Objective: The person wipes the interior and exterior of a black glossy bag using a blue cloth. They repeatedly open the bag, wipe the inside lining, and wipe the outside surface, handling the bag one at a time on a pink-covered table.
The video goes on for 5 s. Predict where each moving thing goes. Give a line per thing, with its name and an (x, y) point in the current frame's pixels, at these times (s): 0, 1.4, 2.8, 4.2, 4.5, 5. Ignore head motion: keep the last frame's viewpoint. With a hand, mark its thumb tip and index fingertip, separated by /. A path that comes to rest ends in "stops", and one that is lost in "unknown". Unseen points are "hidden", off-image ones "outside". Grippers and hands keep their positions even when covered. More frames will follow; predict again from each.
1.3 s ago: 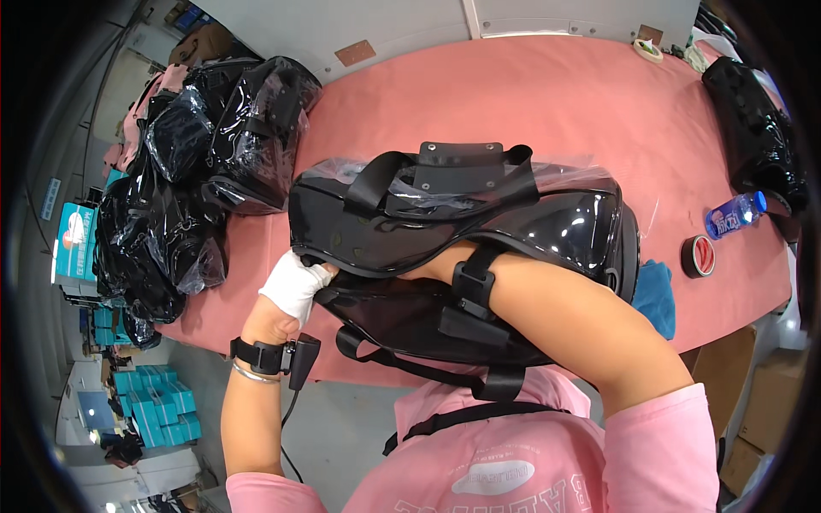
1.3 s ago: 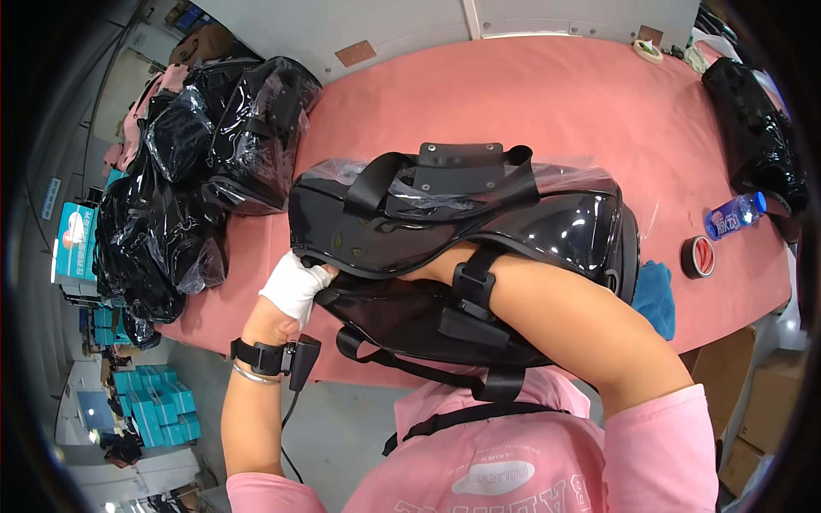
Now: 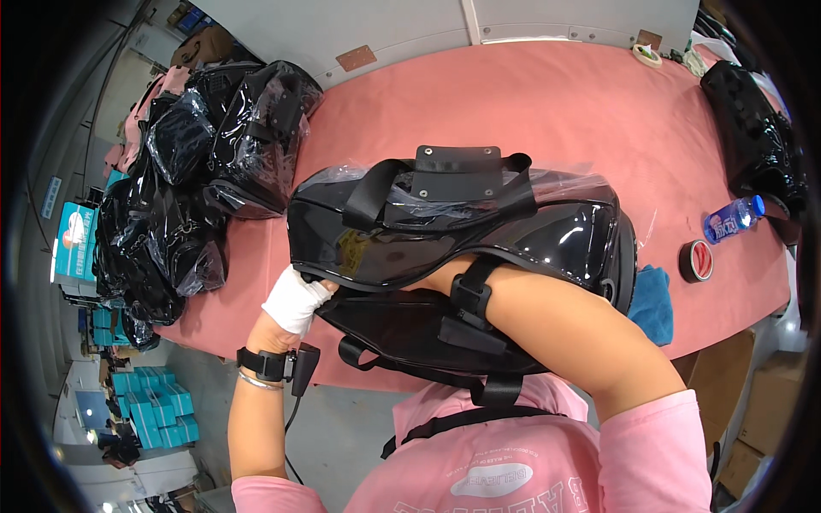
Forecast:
left hand: (338, 277)/(342, 269) (333, 259)/(338, 245) (341, 268)/(343, 253) (341, 250)/(341, 242) stops
right hand: (366, 265)/(356, 254) (367, 269)/(373, 281) (370, 263)/(360, 251) (395, 271)/(392, 257) (391, 272)/(392, 266) (385, 276)/(385, 270)

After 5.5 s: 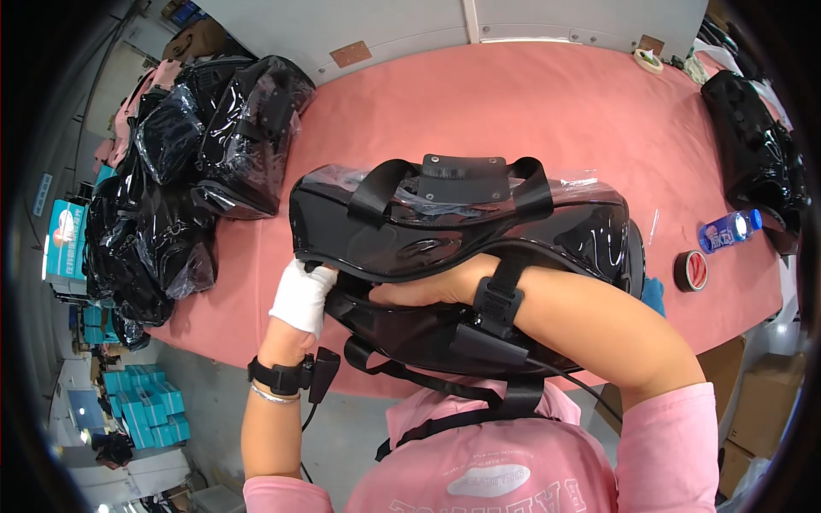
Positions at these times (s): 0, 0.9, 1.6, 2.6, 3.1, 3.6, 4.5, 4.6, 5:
black glossy duffel bag: (462, 272) (460, 267) (467, 254) (472, 239) (463, 273) stops
small red-handled thread snips: hidden hidden (386, 267) (666, 320) (668, 322) stops
left hand: (334, 260)/(339, 252) (336, 273)/(341, 260) (335, 240)/(335, 243) (321, 234)/(326, 223) (343, 301)/(336, 253) (333, 304)/(327, 247) (328, 304)/(327, 254) stops
right hand: (380, 289)/(386, 279) (390, 260)/(380, 239) (410, 284)/(411, 260) (656, 322)/(664, 323) (638, 302)/(636, 273) (392, 284)/(367, 254) (387, 282)/(380, 285) (388, 289)/(379, 288) (392, 280)/(379, 279)

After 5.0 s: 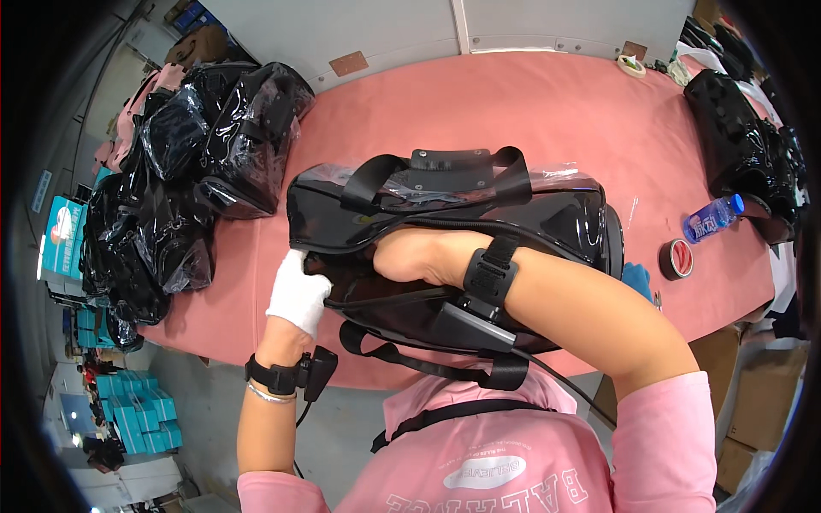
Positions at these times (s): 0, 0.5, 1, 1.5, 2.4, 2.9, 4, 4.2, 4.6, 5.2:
left hand: (324, 285)/(324, 241) (327, 274)/(326, 226) (325, 269)/(326, 222) (323, 269)/(324, 220) (314, 257)/(313, 227) (316, 259)/(317, 240) (328, 254)/(330, 251) (327, 260)/(328, 253) (327, 269)/(325, 254) (333, 266)/(334, 257)
right hand: (385, 264)/(372, 265) (382, 254)/(372, 256) (381, 247)/(379, 251) (381, 260)/(377, 258) (368, 237)/(360, 239) (366, 233)/(361, 233) (368, 258)/(363, 262) (370, 251)/(364, 260) (365, 251)/(365, 262) (372, 240)/(370, 243)

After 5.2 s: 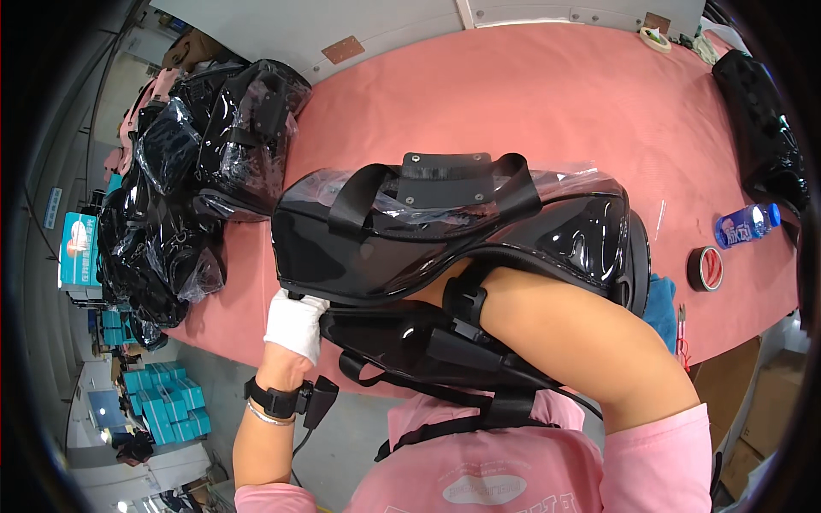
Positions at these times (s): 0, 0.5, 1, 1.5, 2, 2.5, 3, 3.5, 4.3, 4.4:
black glossy duffel bag: (455, 274) (454, 274) (453, 274) (458, 270) (455, 271) (460, 267) (457, 267) (461, 263) (438, 260) (434, 260)
left hand: (324, 290)/(325, 279) (326, 288)/(327, 276) (324, 290)/(325, 279) (318, 271)/(325, 269) (313, 272)/(323, 275) (315, 267)/(326, 268) (319, 271)/(327, 279) (327, 258)/(339, 268) (357, 297)/(335, 279) (353, 301)/(333, 283)

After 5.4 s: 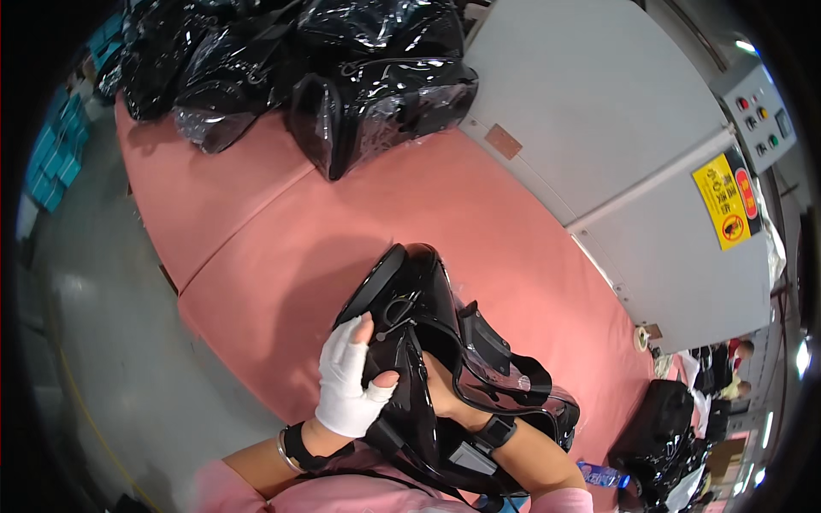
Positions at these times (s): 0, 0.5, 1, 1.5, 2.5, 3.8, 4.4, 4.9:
black glossy duffel bag: (439, 372) (429, 371) (452, 381) (480, 410) (471, 417) (470, 399) stops
left hand: (404, 372)/(373, 319) (387, 359)/(368, 326) (427, 392)/(424, 363) (456, 347)/(417, 340) (431, 365)/(448, 314) (434, 311)/(451, 272) stops
right hand: (386, 384)/(376, 345) (397, 369)/(381, 332) (446, 365)/(430, 350) (536, 454)/(542, 456) (559, 456)/(572, 434) (443, 431)/(462, 410) (446, 433)/(460, 411) (428, 453)/(437, 434)

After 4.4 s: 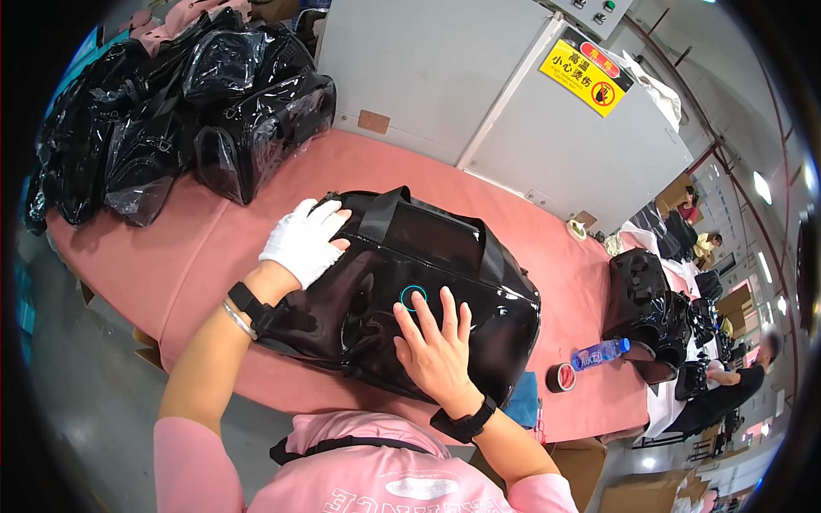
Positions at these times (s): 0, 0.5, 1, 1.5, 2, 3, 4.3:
black glossy duffel bag: (403, 298) (404, 299) (403, 299) (405, 298) (406, 298) (402, 307) (405, 352)
right hand: (403, 342)/(396, 308) (399, 369)/(392, 340) (402, 371)/(397, 342) (406, 342)/(400, 309) (399, 359)/(390, 330) (488, 258)/(503, 241) (467, 312)/(442, 311)

